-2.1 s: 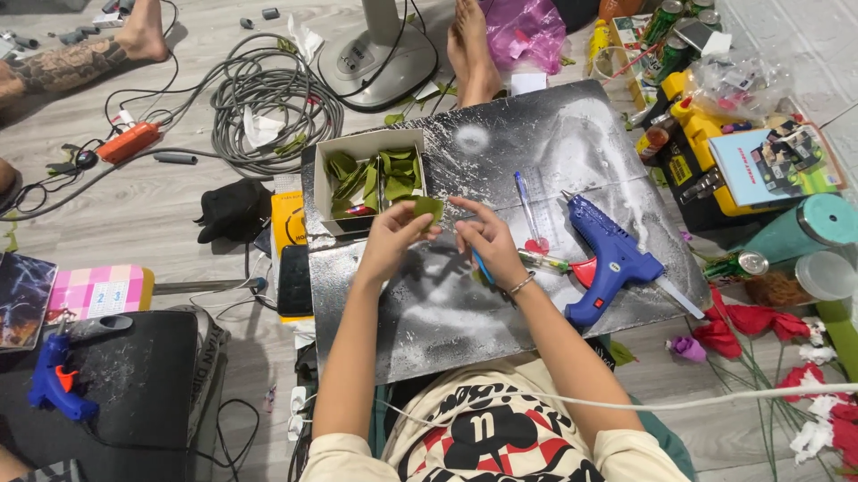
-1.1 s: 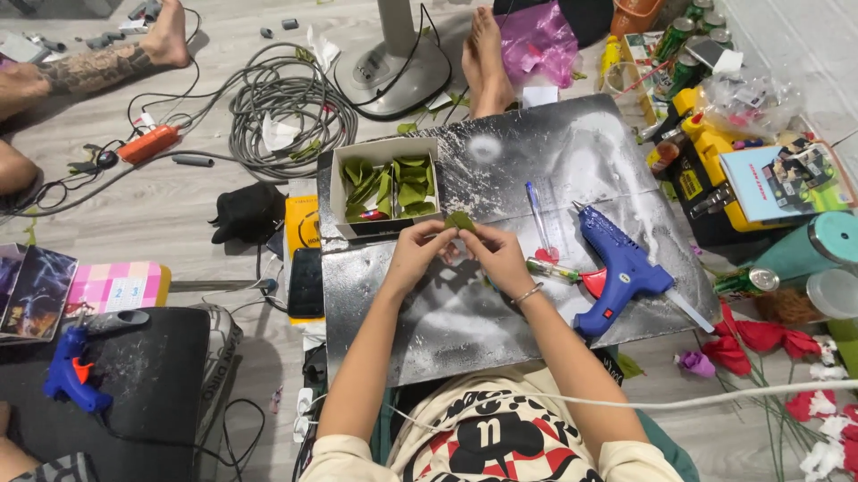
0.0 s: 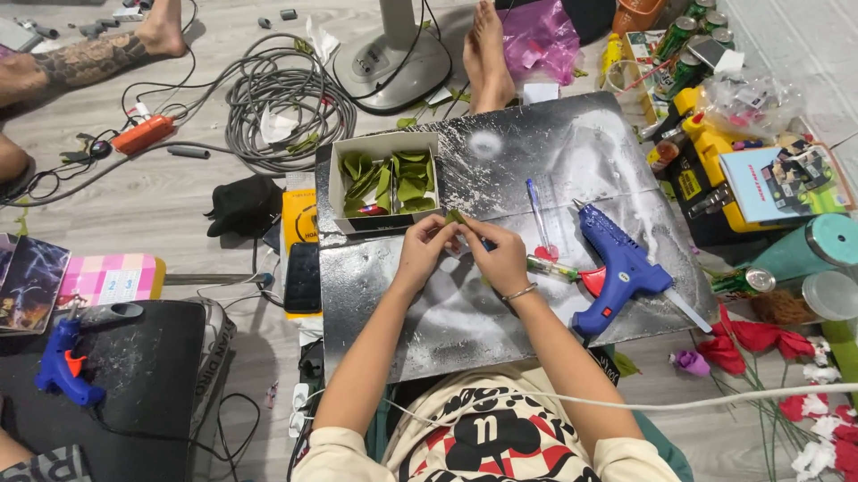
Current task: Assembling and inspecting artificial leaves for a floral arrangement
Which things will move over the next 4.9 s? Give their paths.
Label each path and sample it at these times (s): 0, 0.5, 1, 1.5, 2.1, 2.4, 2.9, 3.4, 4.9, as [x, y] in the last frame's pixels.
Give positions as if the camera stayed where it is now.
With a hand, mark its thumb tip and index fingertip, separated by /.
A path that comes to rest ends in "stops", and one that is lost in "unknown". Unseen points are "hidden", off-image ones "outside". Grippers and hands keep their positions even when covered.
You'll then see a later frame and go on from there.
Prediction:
blue-handled scissors: [485, 242] [486, 242] [497, 230] [491, 234] [483, 239] [481, 241] [481, 244] [484, 245] hidden
right hand: [463, 227]/[461, 216] [463, 229]/[464, 217] [483, 217]/[483, 198] [465, 230]/[465, 215] [468, 229]/[462, 218] [462, 232]/[455, 219] [457, 236]/[452, 219] [462, 235]/[457, 220] [467, 229]/[460, 217]

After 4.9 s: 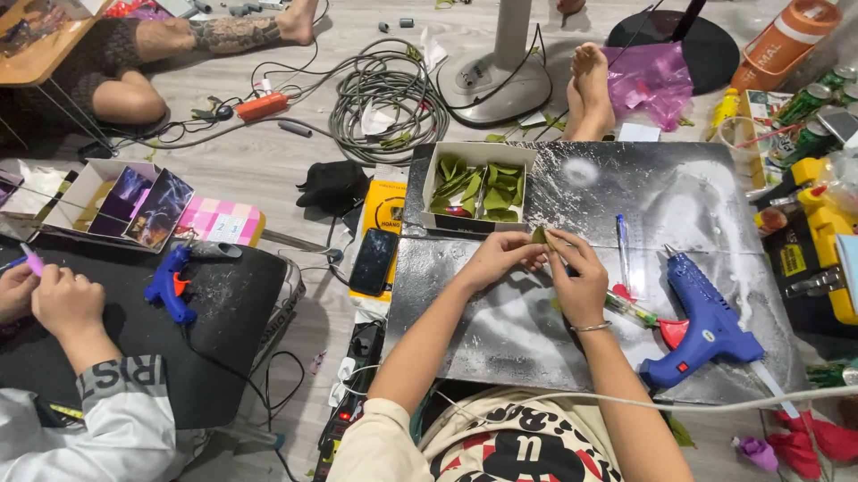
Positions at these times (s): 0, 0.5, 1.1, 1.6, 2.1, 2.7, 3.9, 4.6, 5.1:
right hand: [549, 249]/[546, 237] [539, 253]/[550, 226] [549, 248]/[549, 238] [540, 254]/[557, 223] [540, 250]/[540, 239] [538, 253]/[539, 239] [533, 253]/[535, 240] [558, 245]/[563, 231] [540, 254]/[537, 237]

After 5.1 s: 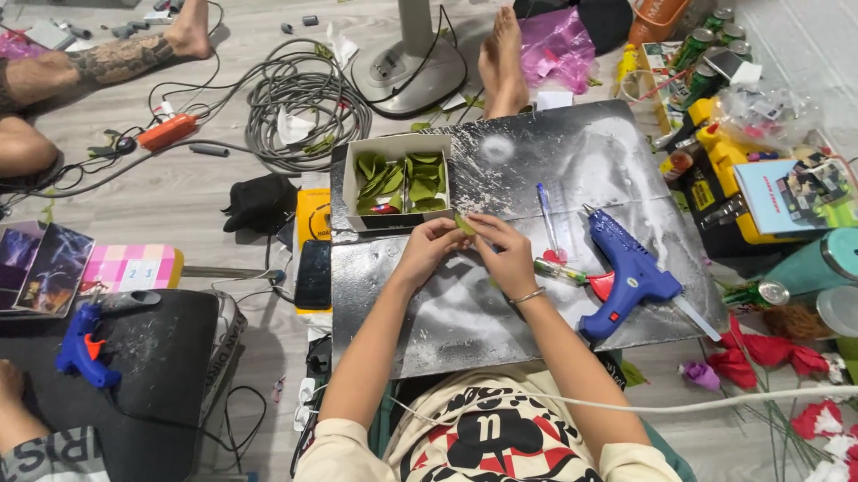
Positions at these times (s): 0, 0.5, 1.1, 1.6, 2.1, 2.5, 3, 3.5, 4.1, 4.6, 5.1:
green artificial leaf: [464, 225] [471, 224] [469, 224] [475, 239] [466, 222] [463, 229] [466, 221] [476, 236] [468, 220] [471, 232] [407, 155]
blue-handled scissors: [491, 245] [496, 247] [494, 247] [493, 247] [516, 241] [493, 246] [494, 246] [495, 246] [513, 241] [493, 246] [514, 239]
left hand: [470, 231]/[467, 227] [474, 231]/[474, 226] [473, 231]/[473, 230] [475, 237]/[477, 234] [460, 228]/[460, 225] [465, 232]/[456, 216] [467, 232]/[462, 220] [472, 233]/[475, 226] [462, 225]/[465, 222] [469, 228]/[472, 226] [399, 161]/[399, 155]
right hand: [469, 234]/[462, 219] [465, 241]/[471, 207] [480, 230]/[475, 218] [471, 242]/[462, 224] [503, 218]/[501, 208] [469, 236]/[460, 218] [502, 216]/[497, 208] [468, 237]/[462, 220] [495, 222]/[493, 208] [481, 240]/[466, 221] [497, 220]/[499, 207]

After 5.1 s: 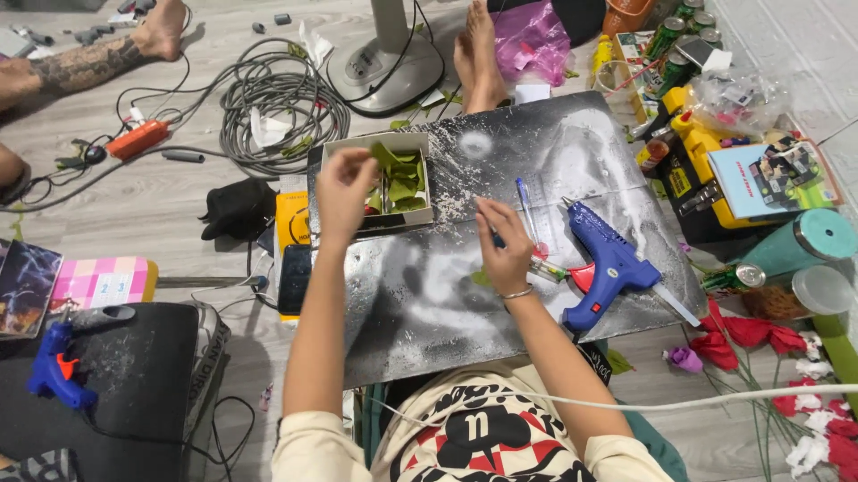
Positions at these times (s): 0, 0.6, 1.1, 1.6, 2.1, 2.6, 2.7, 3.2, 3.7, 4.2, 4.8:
green artificial leaf: hidden hidden hidden hidden hidden [411, 198] [430, 211] [446, 217] [449, 220] [448, 219] [441, 217]
blue-handled scissors: [495, 236] [487, 236] [486, 237] [484, 238] [483, 239] [485, 243] [485, 243] [475, 241] [478, 243] [482, 243] [486, 243]
left hand: [374, 162]/[375, 156] [343, 169]/[333, 150] [346, 175]/[348, 171] [358, 169]/[359, 176] [364, 185]/[361, 181] [418, 206]/[408, 192] [433, 219]/[421, 202] [445, 225]/[434, 207] [451, 233]/[439, 212] [456, 226]/[439, 208] [443, 226]/[426, 210]
right hand: [477, 217]/[478, 204] [469, 219]/[469, 206] [466, 221]/[465, 206] [465, 221]/[463, 207] [465, 223]/[461, 209] [460, 228]/[463, 196] [461, 226]/[464, 195] [451, 229]/[450, 214] [452, 232]/[446, 216] [461, 228]/[452, 217] [458, 228]/[466, 192]

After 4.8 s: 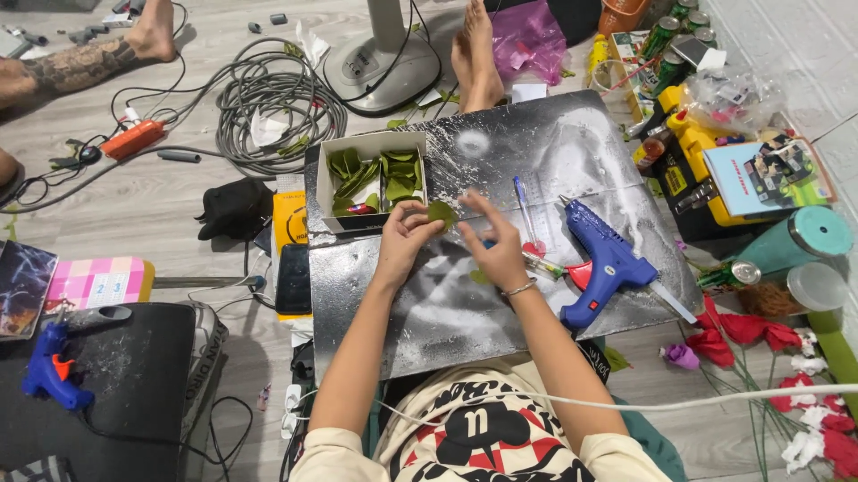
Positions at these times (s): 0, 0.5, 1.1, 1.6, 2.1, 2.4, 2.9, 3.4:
green artificial leaf: [441, 214] [446, 221] [447, 214] [449, 218] [448, 221] [453, 222] [452, 230] [448, 220]
left hand: [444, 223]/[426, 208] [454, 234]/[462, 232] [448, 225]/[457, 229] [450, 229]/[457, 239] [456, 231]/[465, 236] [452, 231]/[460, 241] [457, 234]/[463, 244] [453, 232]/[462, 236]
right hand: [459, 225]/[467, 189] [455, 235]/[451, 223] [453, 229]/[459, 193] [471, 214]/[468, 203] [453, 232]/[447, 221] [467, 216]/[471, 195] [458, 234]/[448, 221] [451, 233]/[454, 199]

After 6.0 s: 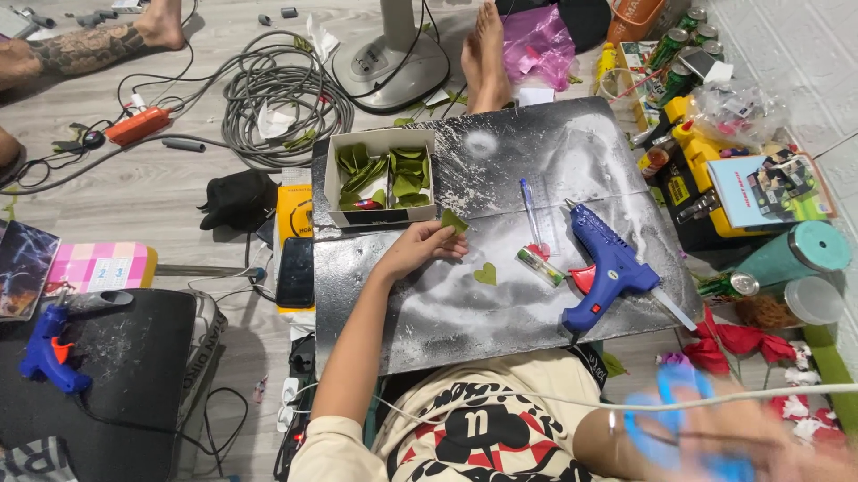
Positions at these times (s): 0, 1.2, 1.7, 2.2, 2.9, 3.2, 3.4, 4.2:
blue-handled scissors: hidden [485, 246] [484, 250] [485, 249] [484, 247] [501, 241] [491, 251] [497, 249]

